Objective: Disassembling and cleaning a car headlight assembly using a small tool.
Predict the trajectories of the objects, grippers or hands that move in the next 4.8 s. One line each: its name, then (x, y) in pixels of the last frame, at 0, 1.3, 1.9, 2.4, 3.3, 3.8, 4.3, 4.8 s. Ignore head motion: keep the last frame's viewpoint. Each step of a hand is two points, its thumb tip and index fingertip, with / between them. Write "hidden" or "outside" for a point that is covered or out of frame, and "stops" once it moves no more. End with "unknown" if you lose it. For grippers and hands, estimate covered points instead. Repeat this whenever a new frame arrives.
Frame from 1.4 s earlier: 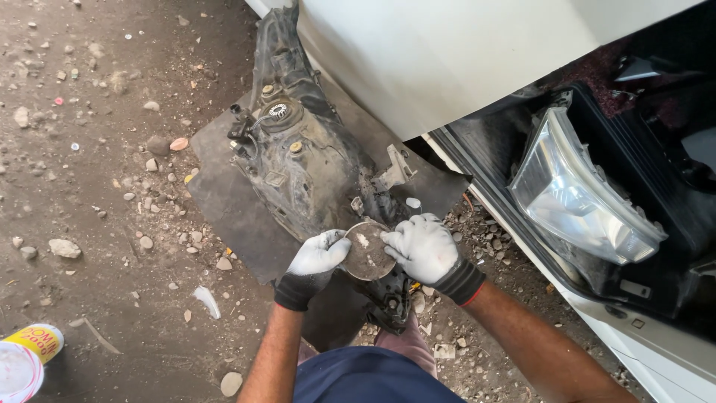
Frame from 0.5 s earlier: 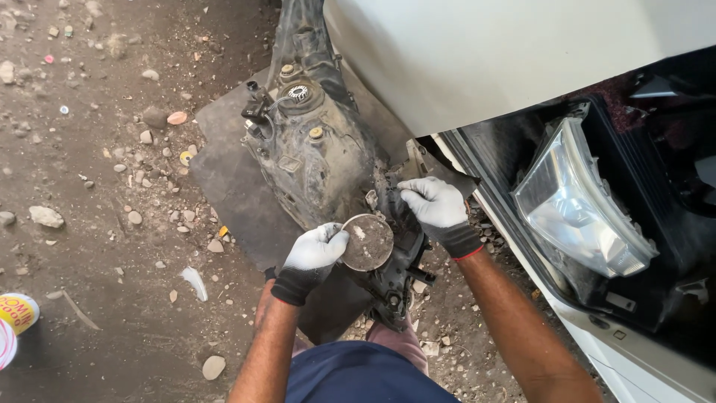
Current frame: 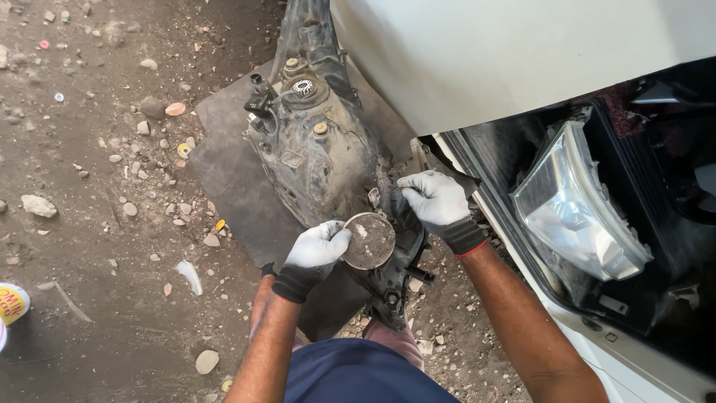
small round tin of grey powder: (367, 241) (354, 247) stops
left hand: (349, 233)/(351, 230) (335, 241)/(341, 238) (327, 237)/(334, 231) (328, 239)/(334, 233) (332, 238)/(339, 233) (329, 238)/(336, 233) stops
right hand: (404, 190)/(402, 182) (405, 227)/(408, 210) (391, 220)/(411, 196) (399, 218)/(416, 190) (405, 214)/(406, 201) (393, 215)/(409, 202) (401, 225)/(401, 197) (407, 231)/(390, 195)

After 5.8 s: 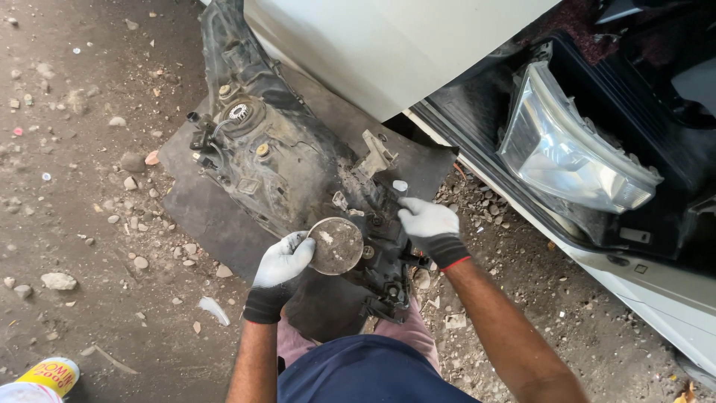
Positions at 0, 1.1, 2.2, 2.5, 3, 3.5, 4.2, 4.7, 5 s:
small round tin of grey powder: (335, 246) (338, 237) (336, 234) (335, 231) (334, 231) (338, 229) (343, 234) (339, 230) (334, 223)
left hand: (312, 243)/(318, 238) (315, 235)/(320, 227) (313, 232)/(319, 224) (311, 230)/(316, 222) (309, 230)/(315, 223) (314, 227)/(320, 219) (321, 228)/(327, 222) (318, 225)/(323, 219) (311, 227)/(316, 219)
right hand: (401, 210)/(402, 200) (381, 201)/(385, 199) (372, 179)/(383, 178) (372, 180)/(385, 178) (371, 186)/(384, 186) (368, 190)/(374, 185) (367, 233)/(374, 228) (376, 234)/(369, 226) (376, 234)/(369, 227)

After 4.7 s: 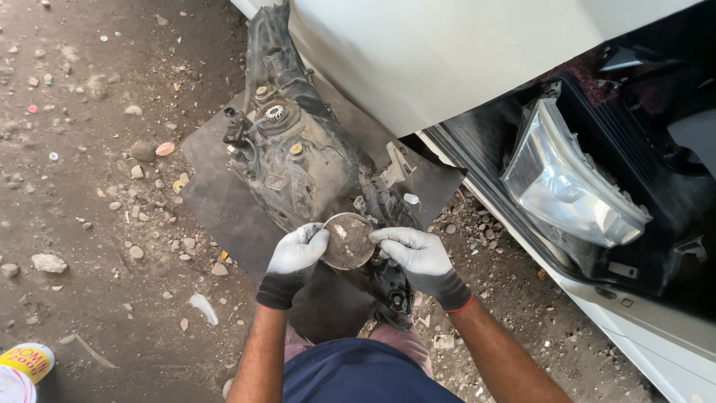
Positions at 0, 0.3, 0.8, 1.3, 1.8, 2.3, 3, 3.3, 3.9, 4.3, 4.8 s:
small round tin of grey powder: (347, 241) (342, 234) (344, 237) (340, 238) (343, 239) (340, 236) (348, 249) (357, 254) (348, 249) (340, 251) (331, 249)
left hand: (327, 234)/(332, 229) (319, 235)/(324, 228) (324, 244)/(326, 235) (322, 247)/(319, 234) (322, 247)/(312, 232) (321, 244)/(310, 228) (327, 249)/(328, 234) (337, 249)/(341, 237) (323, 246)/(327, 233) (314, 247)/(319, 235) (305, 247)/(308, 233)
right hand: (386, 247)/(379, 238) (385, 247)/(378, 239) (374, 254)/(369, 244) (371, 250)/(365, 238) (377, 247)/(371, 238) (398, 235)/(385, 228) (358, 263)/(353, 232) (367, 260)/(366, 244) (388, 199)/(389, 196) (380, 196)/(389, 197) (386, 193)/(400, 200)

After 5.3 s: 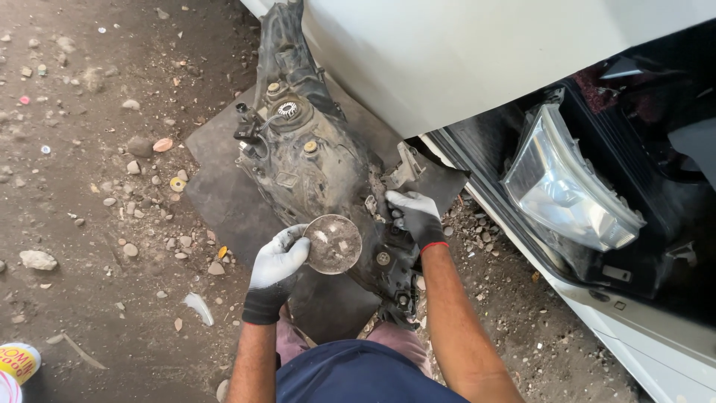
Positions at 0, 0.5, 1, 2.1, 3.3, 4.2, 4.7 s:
small round tin of grey powder: (332, 244) (334, 245) (332, 245) (332, 245) (342, 240) (374, 257) (375, 263)
left hand: (305, 242)/(308, 228) (306, 243)/(308, 228) (305, 243)/(307, 228) (306, 244)/(307, 229) (316, 238)/(318, 223) (352, 251)/(355, 238) (357, 250)/(362, 238)
right hand: (391, 194)/(393, 198) (394, 194)/(391, 200) (389, 190)/(383, 205) (380, 195)/(388, 211) (394, 228)/(394, 221) (420, 271)/(426, 249) (401, 276)/(400, 252)

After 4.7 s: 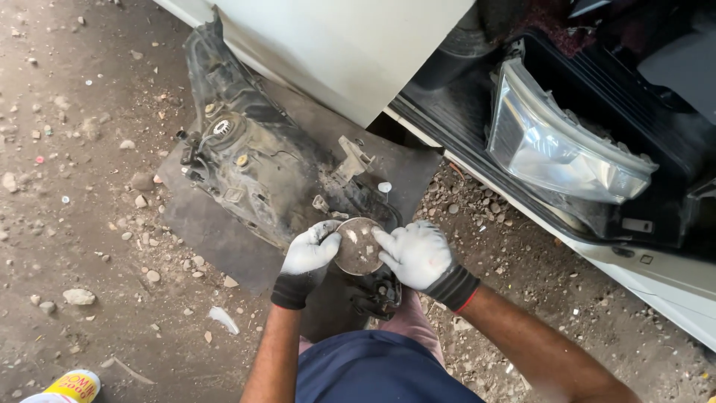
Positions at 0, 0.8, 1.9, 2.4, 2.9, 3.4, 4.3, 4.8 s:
small round tin of grey powder: (359, 246) (332, 244) (313, 253) (312, 250) (288, 275) (304, 268) (289, 332) (289, 332)
left hand: (337, 237)/(343, 224) (308, 239)/(312, 227) (285, 250)/(289, 236) (285, 247)/(289, 233) (263, 277)/(267, 265) (286, 265)/(285, 256) (276, 287)/(280, 275) (281, 291)/(289, 268)
right hand: (380, 255)/(378, 232) (363, 208)/(359, 204) (361, 189)/(367, 175) (356, 198)/(360, 183) (362, 214)/(360, 200) (353, 237)/(349, 223) (300, 388)/(280, 277) (292, 381)/(284, 284)

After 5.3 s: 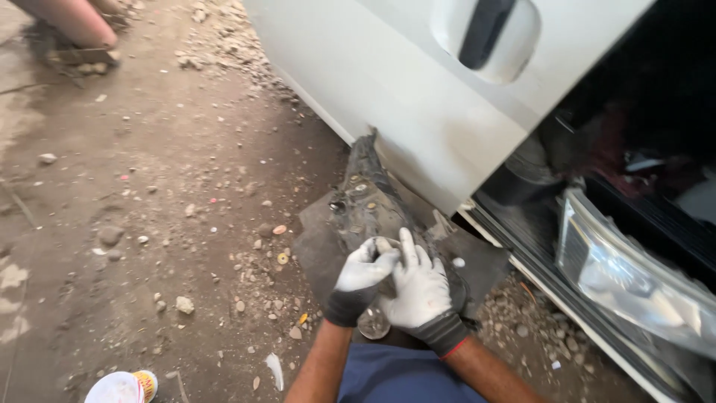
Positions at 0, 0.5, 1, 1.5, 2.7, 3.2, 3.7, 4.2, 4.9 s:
left hand: (392, 256)/(395, 250) (382, 263)/(390, 252) (358, 253)/(370, 237) (371, 260)/(379, 262) (407, 269)/(386, 253) (395, 279)/(382, 287) (387, 262)/(378, 272) (346, 284)/(345, 280) (359, 297)/(353, 300)
right hand: (380, 303)/(387, 243) (361, 295)/(374, 222) (364, 314)/(362, 244) (365, 297)/(360, 236) (430, 261)/(387, 245) (373, 268)/(357, 275) (350, 300)/(353, 292) (375, 315)/(382, 322) (421, 283)/(421, 283)

